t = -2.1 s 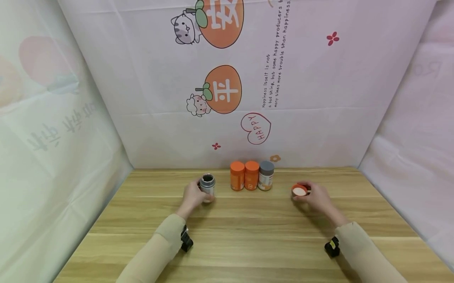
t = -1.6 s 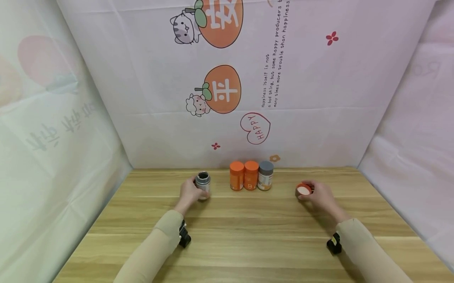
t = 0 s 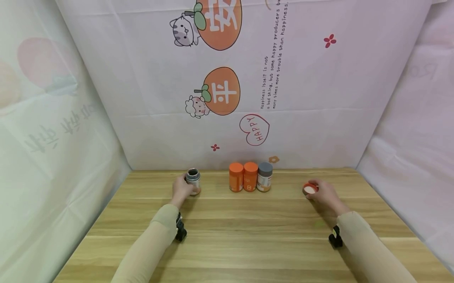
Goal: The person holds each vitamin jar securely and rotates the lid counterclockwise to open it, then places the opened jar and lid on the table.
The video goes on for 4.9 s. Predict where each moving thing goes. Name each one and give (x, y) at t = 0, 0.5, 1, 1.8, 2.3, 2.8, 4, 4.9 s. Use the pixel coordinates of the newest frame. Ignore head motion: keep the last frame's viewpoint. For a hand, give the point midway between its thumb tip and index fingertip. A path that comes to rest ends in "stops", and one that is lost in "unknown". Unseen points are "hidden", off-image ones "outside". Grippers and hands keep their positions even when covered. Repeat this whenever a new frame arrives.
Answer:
left hand: (199, 183) (198, 182) (197, 182) (196, 181) (197, 182) (197, 183) (194, 192) (203, 194)
right hand: (312, 189) (314, 188) (314, 187) (314, 186) (315, 186) (317, 187) (323, 197) (311, 204)

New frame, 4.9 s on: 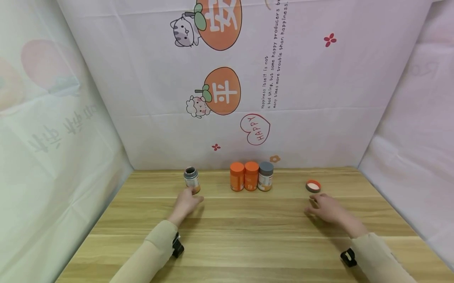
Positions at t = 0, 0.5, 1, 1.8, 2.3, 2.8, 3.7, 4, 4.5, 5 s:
left hand: (204, 193) (213, 192) (219, 191) (228, 188) (231, 186) (234, 184) (242, 181) (242, 180) (243, 181) (243, 184)
right hand: (312, 203) (301, 203) (296, 202) unknown

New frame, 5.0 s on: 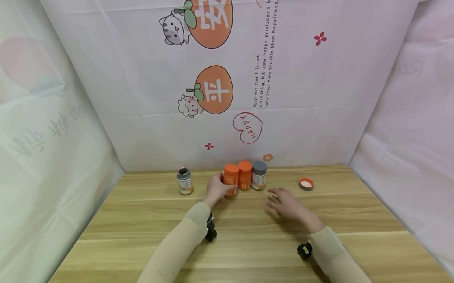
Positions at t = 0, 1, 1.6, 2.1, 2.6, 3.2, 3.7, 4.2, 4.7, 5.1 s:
orange vitamin jar with orange lid: (231, 180) (233, 185) (239, 189) (242, 195) (244, 200) (245, 205) (247, 208) stops
left hand: (236, 183) (238, 188) (242, 195) (245, 199) (249, 205) (250, 209) (253, 212) stops
right hand: (272, 196) (269, 194) (264, 193) (261, 192) (258, 191) (253, 194) (254, 198) stops

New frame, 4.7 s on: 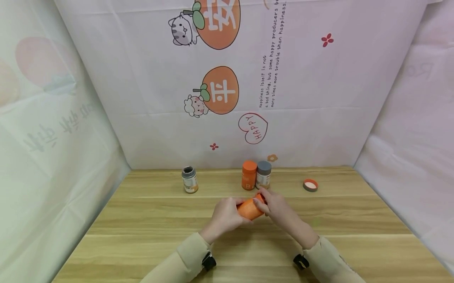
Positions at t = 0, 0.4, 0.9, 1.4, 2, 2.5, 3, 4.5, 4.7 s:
left hand: (257, 212) (257, 213) (257, 212) (258, 214) (257, 217) (257, 218) (258, 219) (258, 223) (257, 224)

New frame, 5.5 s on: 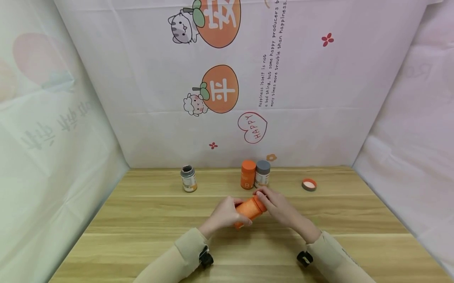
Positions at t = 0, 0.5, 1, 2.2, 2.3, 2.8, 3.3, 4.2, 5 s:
right hand: (259, 194) (259, 195) (260, 198) (264, 210) (264, 210) (265, 209) (263, 198) (263, 202) (264, 208)

